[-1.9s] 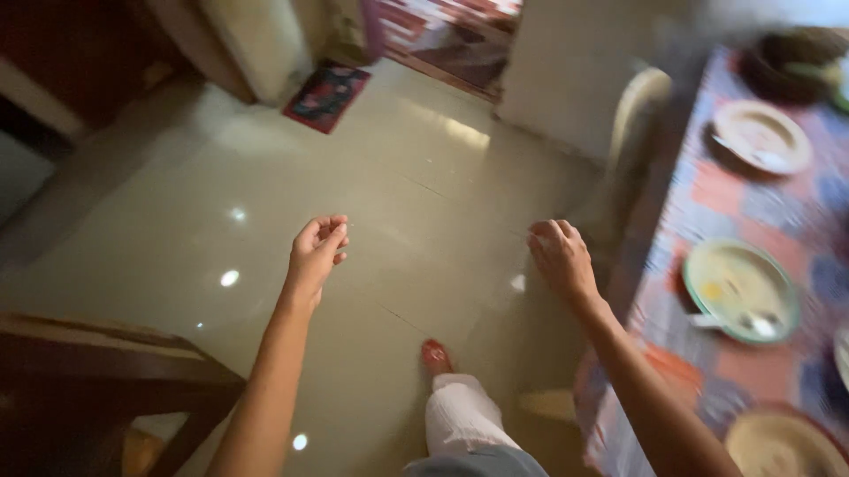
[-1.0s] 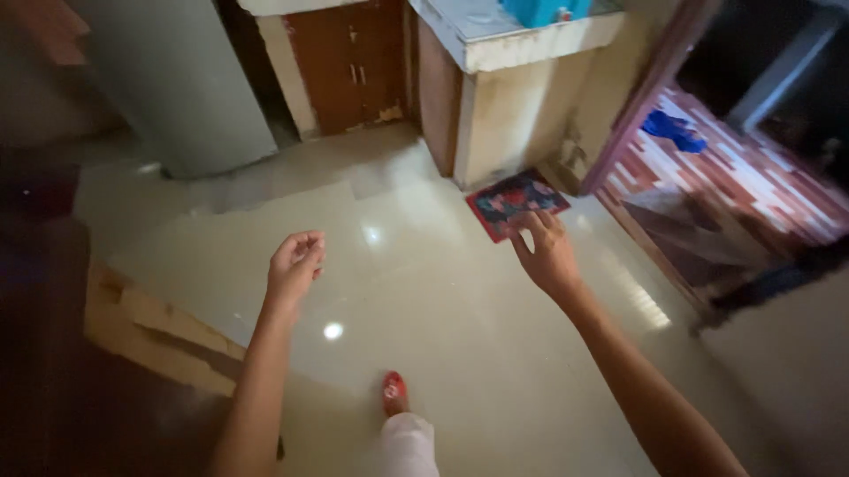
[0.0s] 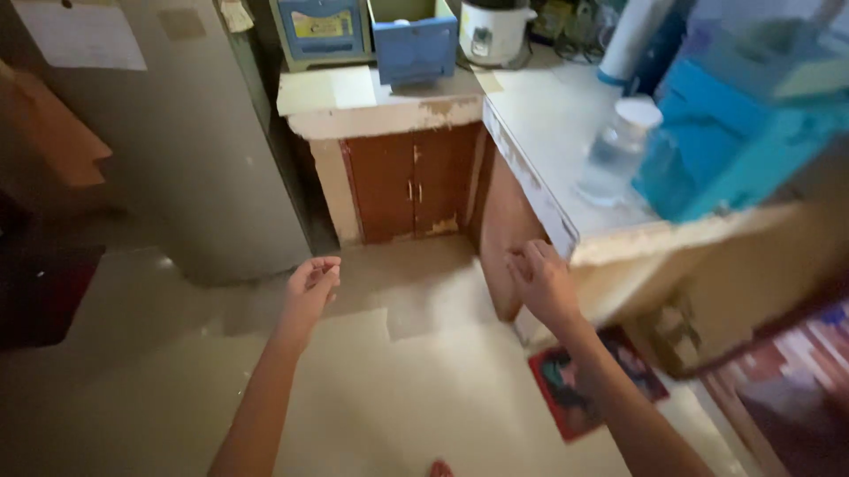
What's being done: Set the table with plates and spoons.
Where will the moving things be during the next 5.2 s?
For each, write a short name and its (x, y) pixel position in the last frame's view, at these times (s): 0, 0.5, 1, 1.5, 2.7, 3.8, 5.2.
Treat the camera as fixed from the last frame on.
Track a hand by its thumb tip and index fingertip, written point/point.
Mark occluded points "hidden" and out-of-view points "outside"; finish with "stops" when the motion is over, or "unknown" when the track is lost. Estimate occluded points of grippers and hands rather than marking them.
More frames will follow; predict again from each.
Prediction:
left hand: (334, 269)/(338, 264) (319, 205)/(321, 202) (315, 102)/(319, 103) (335, 41)/(338, 42) (406, 19)/(406, 18) (402, 88)/(404, 87) (416, 78)/(413, 79)
right hand: (508, 262)/(513, 251) (463, 183)/(466, 176) (414, 98)/(418, 95) (404, 39)/(406, 33) (424, 6)/(424, 5) (437, 17)/(436, 16) (436, 23)/(435, 21)

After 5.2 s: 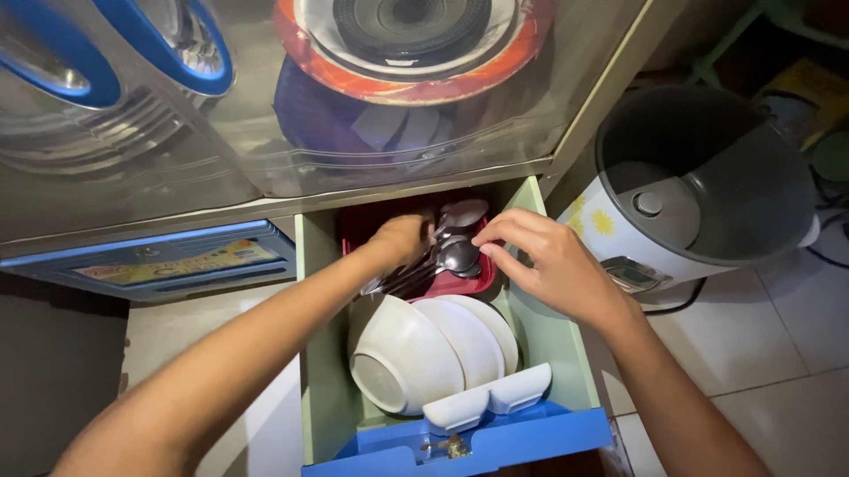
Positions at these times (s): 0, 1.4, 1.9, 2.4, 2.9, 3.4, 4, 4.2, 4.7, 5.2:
metal spoon: hidden (594, 417) outside hidden hidden hidden hidden hidden hidden hidden
left hand: (433, 238)/(426, 230) (581, 466)/(582, 419) outside unknown
right hand: (487, 253)/(482, 242) outside/(718, 466) outside unknown

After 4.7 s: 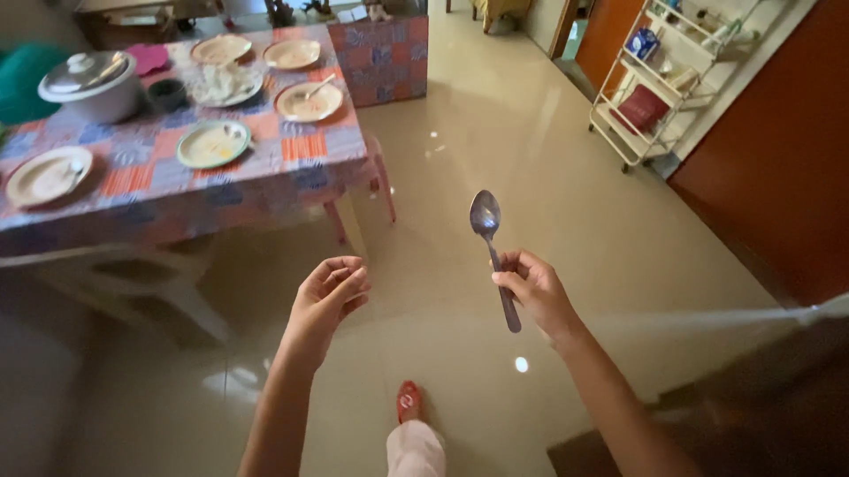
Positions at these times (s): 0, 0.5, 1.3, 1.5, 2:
metal spoon: (495, 260) (466, 136) (441, 46) (426, 34) (378, 18)
left hand: (360, 275)/(360, 268) (381, 136)/(381, 134) (381, 63)/(378, 64) (371, 54)/(368, 55) (342, 36)/(339, 39)
right hand: (496, 275)/(495, 272) (467, 144)/(467, 144) (443, 51)/(442, 50) (429, 40)/(427, 39) (382, 21)/(379, 22)

